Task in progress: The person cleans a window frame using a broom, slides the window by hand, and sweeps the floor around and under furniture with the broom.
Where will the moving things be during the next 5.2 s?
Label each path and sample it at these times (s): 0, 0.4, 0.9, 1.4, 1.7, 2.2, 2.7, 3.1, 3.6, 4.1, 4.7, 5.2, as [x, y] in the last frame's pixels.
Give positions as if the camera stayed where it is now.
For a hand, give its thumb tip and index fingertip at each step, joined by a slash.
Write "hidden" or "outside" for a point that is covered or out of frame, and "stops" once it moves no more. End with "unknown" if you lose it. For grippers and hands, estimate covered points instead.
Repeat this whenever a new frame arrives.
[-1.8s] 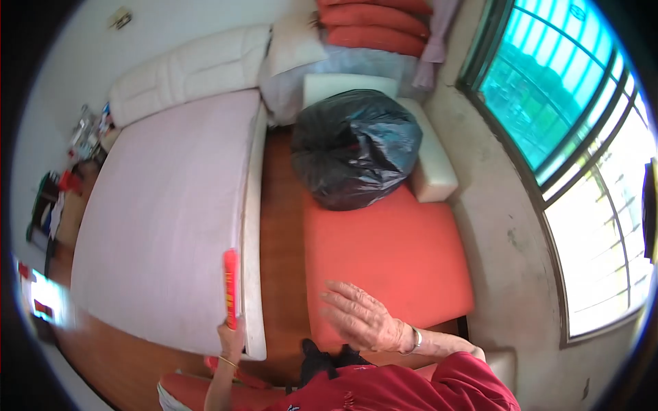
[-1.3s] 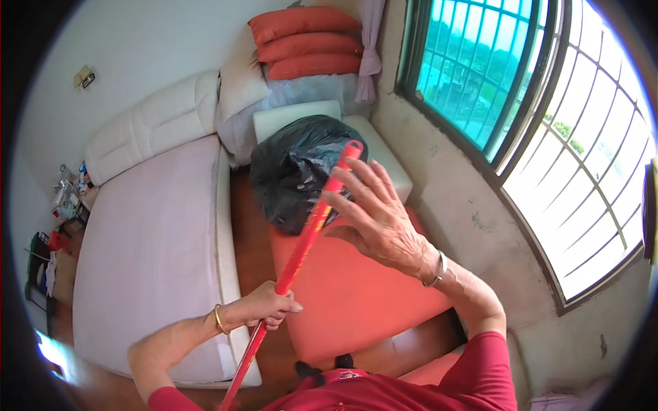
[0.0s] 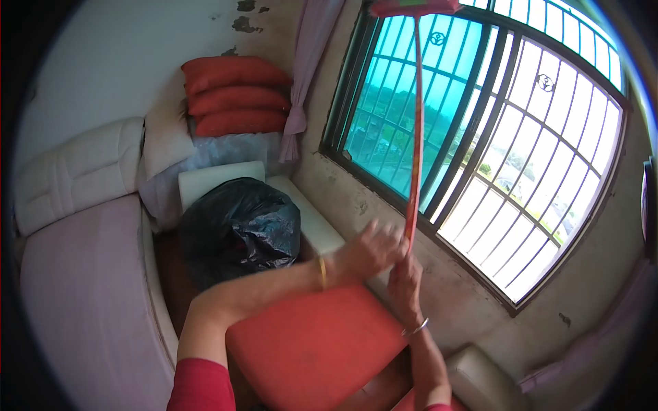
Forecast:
red long-handled broom: [418, 139] [411, 108] [356, 219] [335, 265] [347, 177] [332, 93] [296, 196] [285, 230] [289, 120] [291, 87] [275, 153] [263, 170]
left hand: [390, 254]/[404, 240] [252, 336]/[262, 325] [325, 259]/[331, 266] [315, 315]/[313, 323] [331, 218]/[332, 230] [330, 117]/[335, 117] [274, 240]/[280, 242] [259, 283]/[263, 286] [260, 169]/[263, 177] [291, 107]/[293, 113] [265, 187]/[263, 191] [253, 216]/[252, 226]
right hand: [410, 252]/[399, 267] [398, 170]/[393, 186] [304, 307]/[295, 318] [272, 361]/[271, 370] [305, 279]/[295, 291] [311, 134]/[304, 147] [259, 258]/[252, 269] [246, 311]/[239, 323] [261, 203]/[252, 215] [281, 125]/[274, 136] [251, 202]/[240, 210] [240, 250]/[238, 257]

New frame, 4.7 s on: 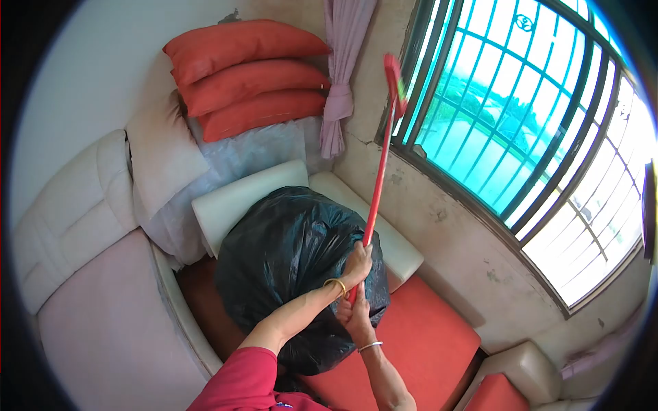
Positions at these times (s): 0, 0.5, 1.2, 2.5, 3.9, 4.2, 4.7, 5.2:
red long-handled broom: [378, 190] [374, 228] [573, 224] [398, 391] outside outside outside outside
left hand: [370, 244]/[361, 246] [376, 307]/[376, 318] [563, 252]/[556, 258] outside unknown
right hand: [364, 282]/[350, 297] [370, 354]/[363, 358] [534, 291]/[520, 302] outside unknown

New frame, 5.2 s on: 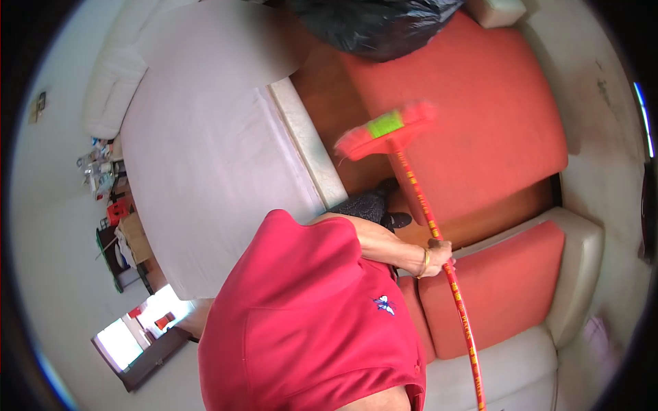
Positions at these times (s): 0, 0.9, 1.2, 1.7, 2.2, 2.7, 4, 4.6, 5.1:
red long-handled broom: [442, 249] [484, 220] [528, 207] [533, 247] [568, 190] [576, 114] [535, 50] [574, 145] [582, 157]
left hand: [447, 245]/[443, 248] [510, 228]/[507, 223] [524, 183]/[524, 186] [553, 266]/[550, 264] [587, 200]/[582, 194] [582, 107]/[578, 103] [489, 211]/[486, 210] [520, 173]/[518, 173] [588, 179]/[595, 168]
right hand: [504, 409]/outside [469, 398]/[456, 406] [527, 359]/[514, 369] [522, 404]/outside [566, 340]/[561, 352] [599, 241]/[598, 253] [556, 84]/[553, 84] [614, 228]/[608, 230] [621, 241]/[617, 236]

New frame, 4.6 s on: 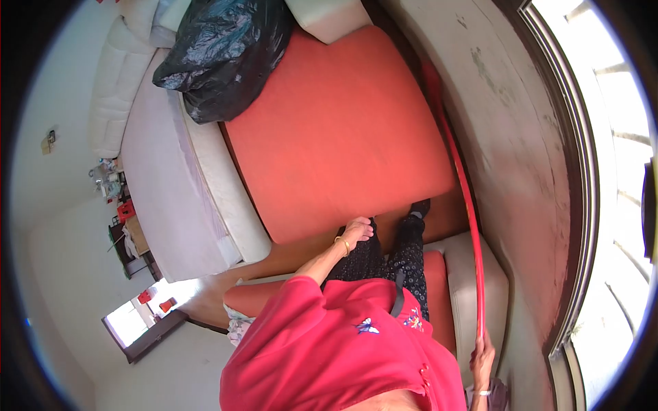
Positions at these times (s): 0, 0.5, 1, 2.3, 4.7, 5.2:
red long-handled broom: [468, 195] [465, 221] [471, 213] [374, 315] hidden hidden
left hand: [365, 225]/[369, 222] [457, 257]/[477, 246] [473, 239]/[471, 237] [390, 316]/[387, 311] unknown
right hand: [481, 335]/[481, 327] [465, 362]/[473, 349] [480, 331]/[488, 318] [340, 406]/[340, 401] unknown

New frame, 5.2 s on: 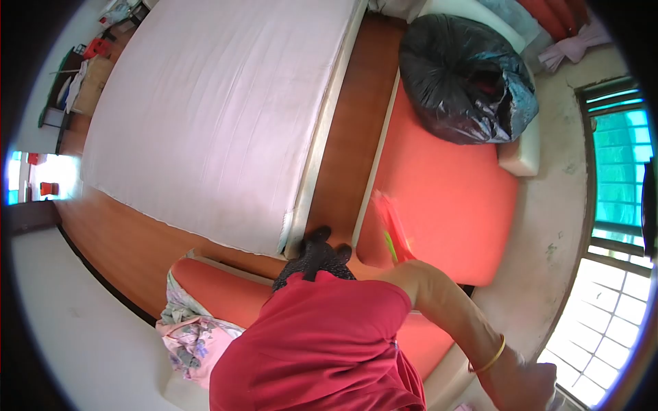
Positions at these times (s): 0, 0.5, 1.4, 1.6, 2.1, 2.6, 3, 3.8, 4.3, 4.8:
red long-handled broom: hidden [484, 168] [387, 63] [386, 53] [373, 72] [357, 194] [349, 257] [352, 270] [358, 276] [335, 247]

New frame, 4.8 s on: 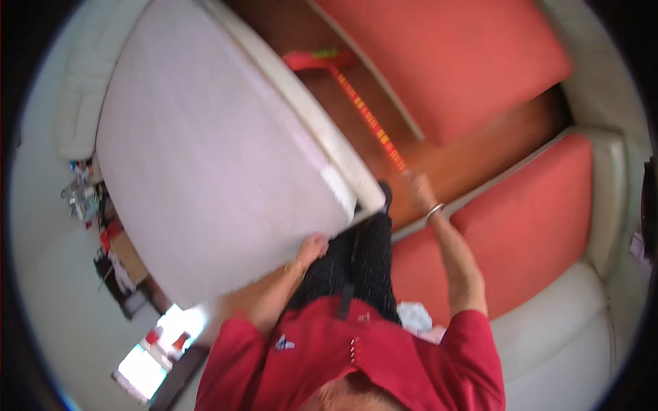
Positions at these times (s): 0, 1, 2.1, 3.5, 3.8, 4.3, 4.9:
red long-handled broom: [396, 157] [373, 181] [406, 204] [462, 276] [444, 268] [356, 282] [338, 282]
left hand: [322, 240]/[326, 243] [275, 256]/[279, 254] [292, 260]/[297, 257] [323, 252]/[327, 249] [306, 253]/[311, 249] [315, 314]/[320, 317] [286, 327]/[295, 328]
right hand: [406, 178]/[406, 182] [378, 202]/[379, 203] [422, 236]/[420, 224] [453, 332]/[452, 318] [440, 281]/[437, 272] [355, 277]/[357, 273] [348, 257]/[353, 255]

